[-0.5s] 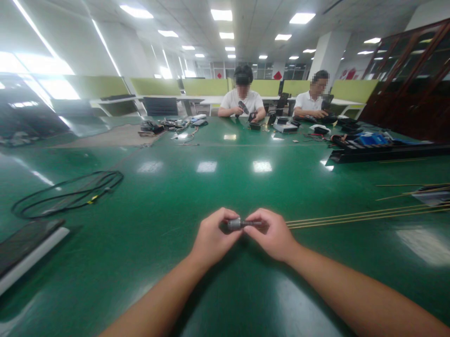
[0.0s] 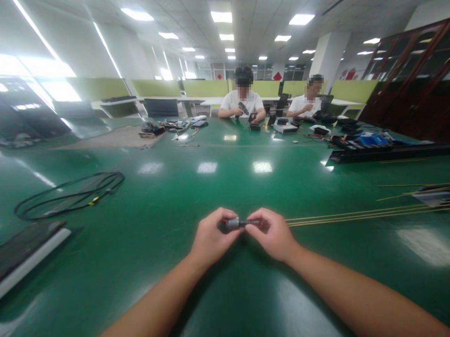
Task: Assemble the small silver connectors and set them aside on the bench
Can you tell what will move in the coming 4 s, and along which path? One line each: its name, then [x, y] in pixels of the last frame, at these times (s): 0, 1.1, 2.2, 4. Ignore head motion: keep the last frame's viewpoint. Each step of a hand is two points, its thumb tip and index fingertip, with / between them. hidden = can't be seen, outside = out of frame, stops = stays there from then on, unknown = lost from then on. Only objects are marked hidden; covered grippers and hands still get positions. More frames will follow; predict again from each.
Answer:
left hand: [241, 227]/[236, 222] [238, 225]/[233, 217] [237, 222]/[231, 214] [187, 280]/[200, 263]
right hand: [248, 226]/[248, 224] [251, 223]/[250, 221] [254, 218]/[253, 218] [244, 236]/[244, 233]

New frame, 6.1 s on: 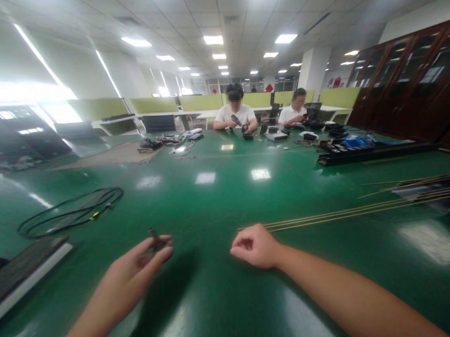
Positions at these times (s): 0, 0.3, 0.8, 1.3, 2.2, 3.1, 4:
small silver connector with dark shaft: [157, 242] [232, 221] [232, 226] [227, 234] [225, 229] [227, 227] [230, 230]
left hand: [174, 247]/[170, 241] [242, 226]/[240, 220] [239, 240]/[236, 226] [239, 243]/[231, 230] [236, 234]/[227, 224] [234, 233]/[232, 222] [234, 235]/[233, 227]
right hand: [232, 252]/[234, 254] [232, 251]/[234, 253] [232, 255]/[241, 257] [231, 257]/[243, 258] [231, 256]/[236, 255] [242, 233]/[242, 215] [241, 233]/[236, 229]

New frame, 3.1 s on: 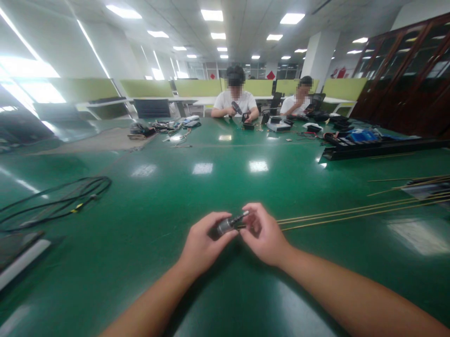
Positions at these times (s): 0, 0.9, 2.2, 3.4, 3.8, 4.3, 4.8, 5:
right hand: [244, 232]/[243, 212] [243, 231]/[238, 228] [241, 233]/[241, 233] [240, 233]/[240, 232] [241, 231]/[242, 230] stops

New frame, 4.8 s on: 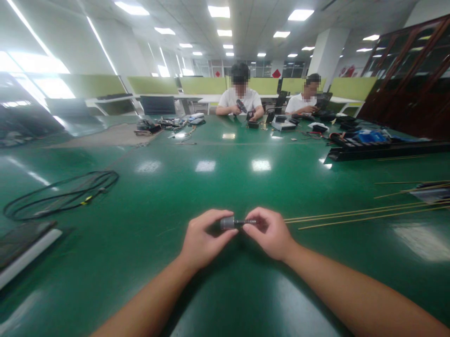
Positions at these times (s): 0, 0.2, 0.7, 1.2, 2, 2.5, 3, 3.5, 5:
small silver connector with dark shaft: [231, 223] [230, 223] [229, 221] [227, 220] [209, 199] [159, 214] [109, 255] outside hidden
left hand: [235, 230]/[233, 217] [234, 230]/[232, 217] [233, 229]/[231, 215] [232, 227]/[230, 214] [208, 200]/[213, 202] [174, 211]/[181, 214] unknown
right hand: [245, 226]/[246, 225] [245, 226]/[247, 225] [247, 224]/[248, 225] [248, 223]/[250, 224] [261, 207]/[257, 219] [260, 206]/[261, 224] [255, 208]/[257, 226] [239, 235]/[248, 244] [232, 257]/[245, 254]

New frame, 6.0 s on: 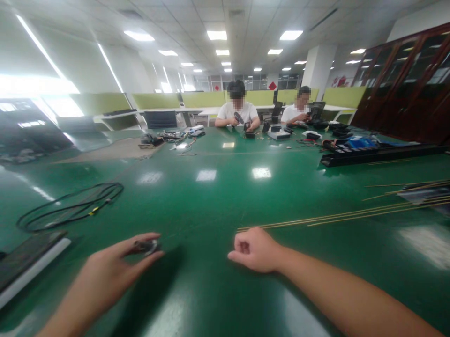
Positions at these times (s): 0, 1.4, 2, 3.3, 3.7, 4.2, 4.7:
small silver connector with dark shaft: [148, 246] [225, 224] stops
left hand: [165, 253]/[160, 239] [232, 233]/[233, 225] [233, 231]/[234, 224] [233, 230]/[237, 220] stops
right hand: [229, 258]/[241, 258] [232, 246]/[244, 255] [235, 246]/[235, 241] [239, 233]/[241, 222] [239, 232]/[239, 225] [238, 231]/[241, 227] [238, 230]/[242, 228]

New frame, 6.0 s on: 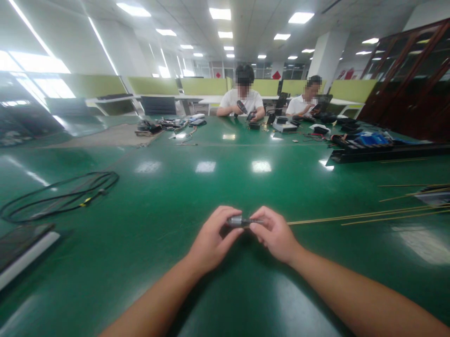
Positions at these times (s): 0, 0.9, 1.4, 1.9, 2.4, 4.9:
small silver connector with dark shaft: [238, 222] [236, 221] [235, 219] [235, 219] [233, 218] outside
left hand: [240, 228]/[243, 216] [238, 227]/[241, 215] [238, 226]/[239, 214] [237, 225]/[239, 213] [237, 225]/[238, 213] [204, 281]/[209, 252]
right hand: [250, 226]/[253, 225] [252, 223]/[254, 223] [254, 220]/[255, 222] [254, 218]/[256, 220] [255, 218]/[256, 219] [246, 240]/[254, 246]

